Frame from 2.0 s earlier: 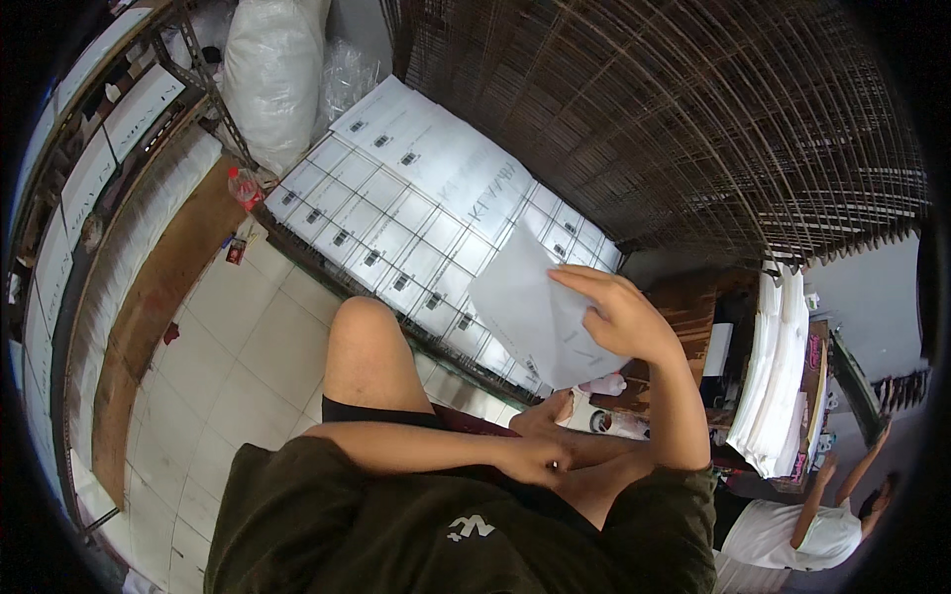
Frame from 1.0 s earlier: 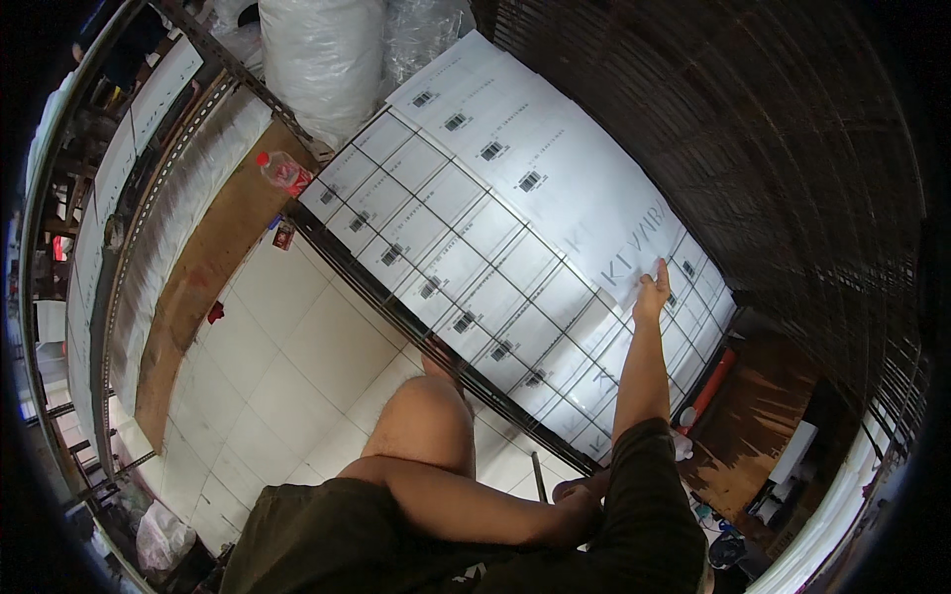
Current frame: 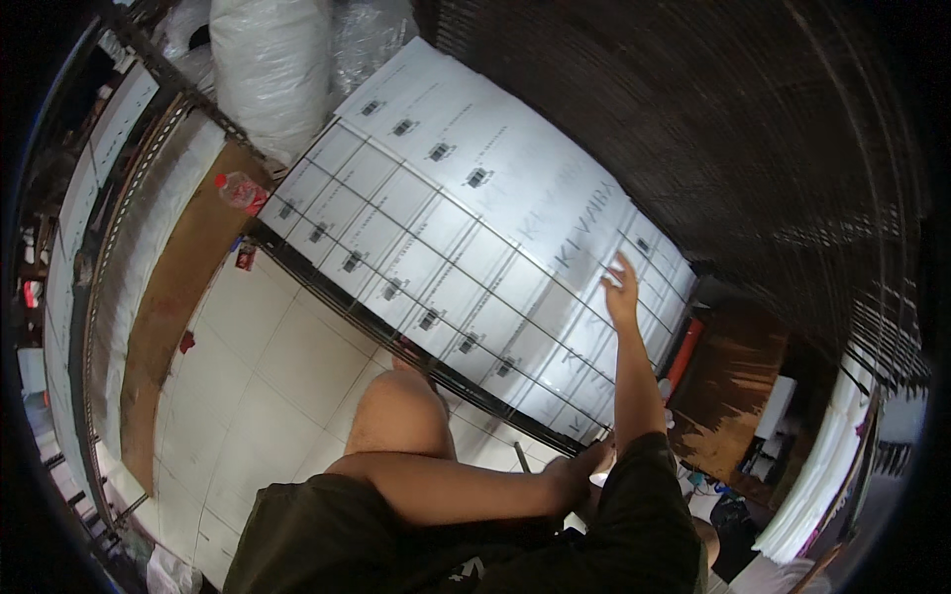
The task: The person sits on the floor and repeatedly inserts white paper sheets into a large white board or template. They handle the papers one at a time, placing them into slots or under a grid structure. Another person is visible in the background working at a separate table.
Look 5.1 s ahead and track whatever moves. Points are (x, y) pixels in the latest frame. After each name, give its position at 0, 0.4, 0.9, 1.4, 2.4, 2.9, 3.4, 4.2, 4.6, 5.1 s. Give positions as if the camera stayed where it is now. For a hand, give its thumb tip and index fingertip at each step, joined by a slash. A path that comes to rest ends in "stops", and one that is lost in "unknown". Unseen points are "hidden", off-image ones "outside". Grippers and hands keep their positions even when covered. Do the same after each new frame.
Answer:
white printed KLAMBY sheet: hidden hidden (859, 510) (842, 508) (627, 440) (612, 457) (576, 249) (572, 216) stops
left hand: (593, 478)/(595, 449) (554, 518)/(556, 478) (555, 482)/(547, 446) (596, 479)/(597, 449) (649, 427)/(624, 432) outside/(537, 573) (543, 543)/(542, 528) (621, 505)/(624, 434) (616, 505)/(622, 439) (594, 507)/(616, 454)
right hand: (601, 281)/(617, 253) (685, 409)/(693, 377) (800, 554)/(802, 575) (830, 536)/(837, 532) (646, 467)/(649, 428) (685, 473)/(665, 443) (690, 324)/(696, 281) (625, 284)/(635, 263) (626, 280)/(638, 260) (627, 287)/(637, 270)

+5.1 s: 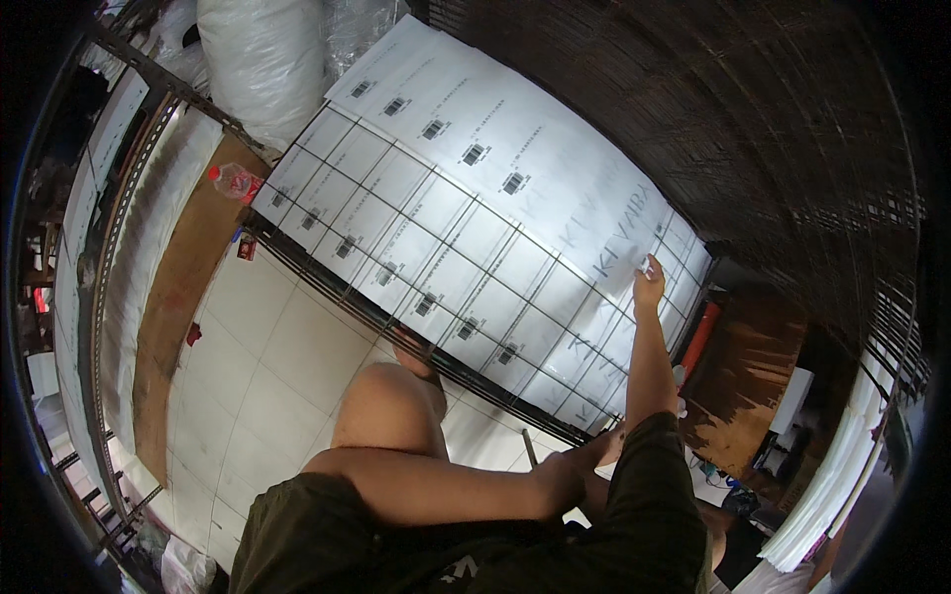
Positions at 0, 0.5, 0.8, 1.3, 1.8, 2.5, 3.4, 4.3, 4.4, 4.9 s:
left hand: (589, 511)/(617, 454) (564, 491)/(561, 450) (557, 497)/(569, 453) (490, 473)/(499, 440) (500, 443)/(504, 413) (515, 461)/(517, 430) (521, 463)/(518, 427) (524, 465)/(524, 426) (525, 464)/(524, 425) (519, 459)/(519, 419)
right hand: (638, 272)/(649, 254) (711, 413)/(711, 378) outside outside outside outside outside/(555, 581) (560, 593)/(557, 573) outside/(558, 574) outside

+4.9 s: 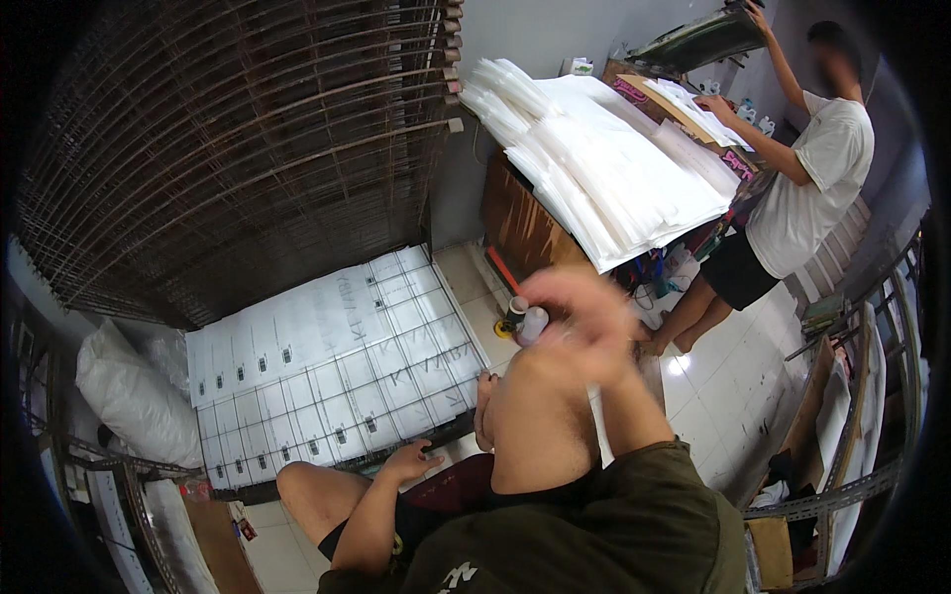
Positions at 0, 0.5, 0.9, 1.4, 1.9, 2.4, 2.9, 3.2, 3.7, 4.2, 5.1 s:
white printed KLAMBY sheet: (704, 116) (704, 116) (654, 120) (228, 445) (312, 419) (280, 368) (350, 302) (358, 309) (367, 304) (358, 303) (358, 303)
left hand: (442, 461)/(426, 445) (445, 461)/(428, 443) (449, 451)/(433, 433) (404, 358)/(373, 319) (466, 417)/(447, 425) (481, 462)/(473, 452) (461, 449)/(455, 444) (457, 450)/(452, 449) (462, 451)/(456, 451) (463, 454)/(451, 448) (446, 440)/(437, 420)
right hand: (547, 335)/(546, 291) (717, 144)/(713, 154) (677, 105)/(677, 101) (442, 143)/(431, 104) (386, 330)/(355, 317) (352, 303)/(318, 291) (426, 291)/(419, 270) (417, 293)/(412, 275) (420, 290)/(418, 272) (420, 335)/(408, 323) (498, 328)/(484, 293)

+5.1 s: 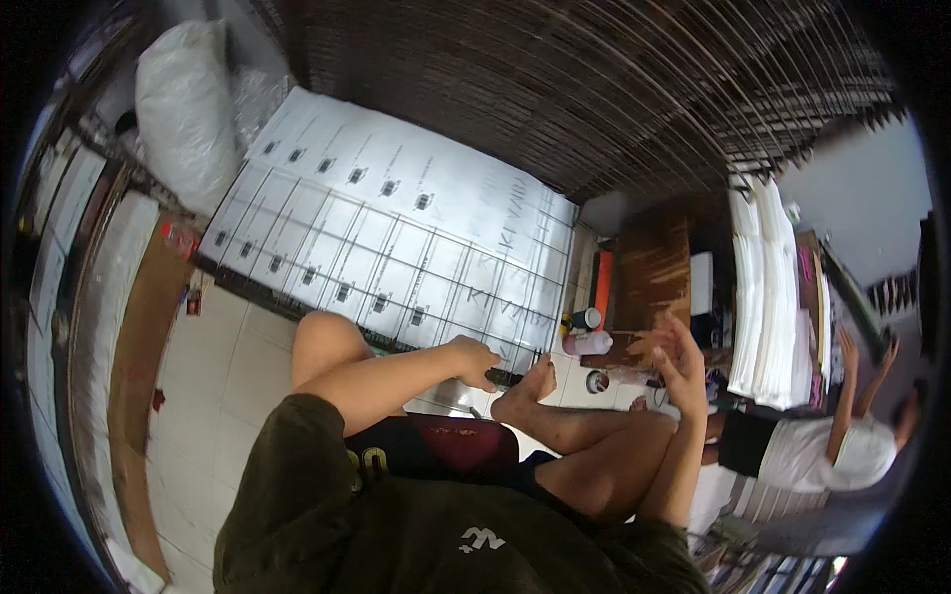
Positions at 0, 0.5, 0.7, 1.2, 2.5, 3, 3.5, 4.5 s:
white printed KLAMBY sheet: hidden (855, 328) (855, 328) (810, 315) (510, 283) (485, 235) (517, 219) (512, 217)
left hand: (493, 394)/(490, 366) (486, 383)/(485, 351) (482, 382)/(482, 349) (488, 379)/(485, 349) (520, 280)/(521, 295) (540, 450)/(548, 418) (525, 411)/(517, 388) (503, 415)/(502, 393)
right hand: (648, 359)/(659, 323) (752, 354)/(775, 345) (808, 378)/(830, 404) (813, 348)/(820, 337) (548, 293)/(542, 281) (587, 229)/(570, 199) (574, 256)/(578, 237) (552, 274)/(548, 262)

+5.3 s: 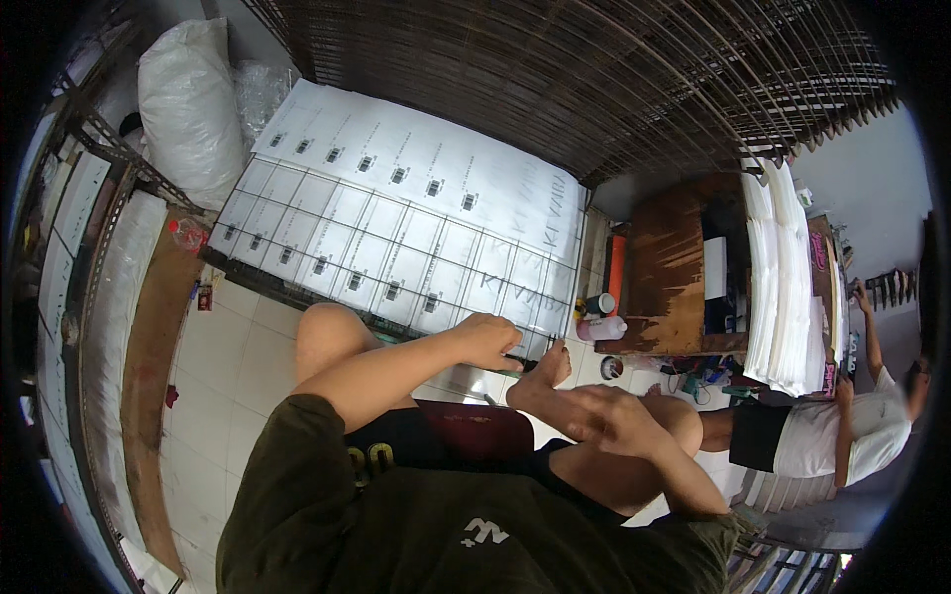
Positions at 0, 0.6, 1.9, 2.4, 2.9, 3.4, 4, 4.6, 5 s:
white printed KLAMBY sheet: hidden hidden (841, 326) (877, 273) (631, 230) (514, 228) (293, 215) (249, 170) (282, 219)
left hand: (517, 373)/(497, 351) (514, 366)/(509, 341) (505, 365)/(501, 339) (583, 294)/(596, 215) (607, 205)/(617, 163) (559, 194)/(556, 175) (511, 375)/(518, 356) (530, 391)/(539, 368) (523, 394)/(533, 372)
right hand: (576, 427)/(566, 393) (565, 413)/(558, 373) (837, 362)/(832, 364) (889, 318)/(891, 310) (762, 170)/(749, 150) (554, 133)/(543, 122) (295, 155)/(247, 158) (297, 199)/(309, 160) (325, 242)/(337, 209)

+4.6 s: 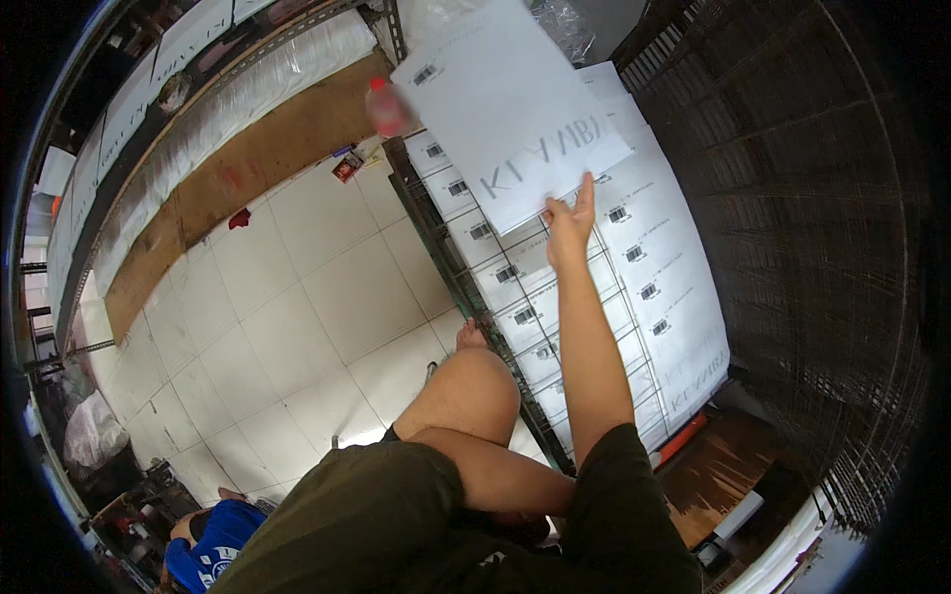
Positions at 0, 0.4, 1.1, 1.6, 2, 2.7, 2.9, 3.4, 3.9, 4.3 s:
white printed KLAMBY sheet: (513, 111) (497, 181) (501, 186) (501, 191) (498, 191) (500, 183) stops
white printed KLAMBY sheet: hidden hidden hidden hidden hidden outside outside outside (680, 550) (680, 481)
left hand: (585, 535)/(602, 520) (578, 533)/(595, 519) (572, 540)/(591, 525) (551, 546)/(574, 536) (548, 541)/(570, 532) (562, 517)/(584, 496) (565, 507)/(585, 486) (636, 524)/(667, 505) (677, 525)/(674, 509) (679, 472)/(674, 457)
right hand: (549, 202)/(587, 173) (526, 250)/(560, 227) (534, 269)/(569, 246) (531, 271)/(562, 251) (523, 270)/(557, 253) (775, 590)/outside outside outside (712, 536)/(739, 531) (692, 485)/(719, 466)

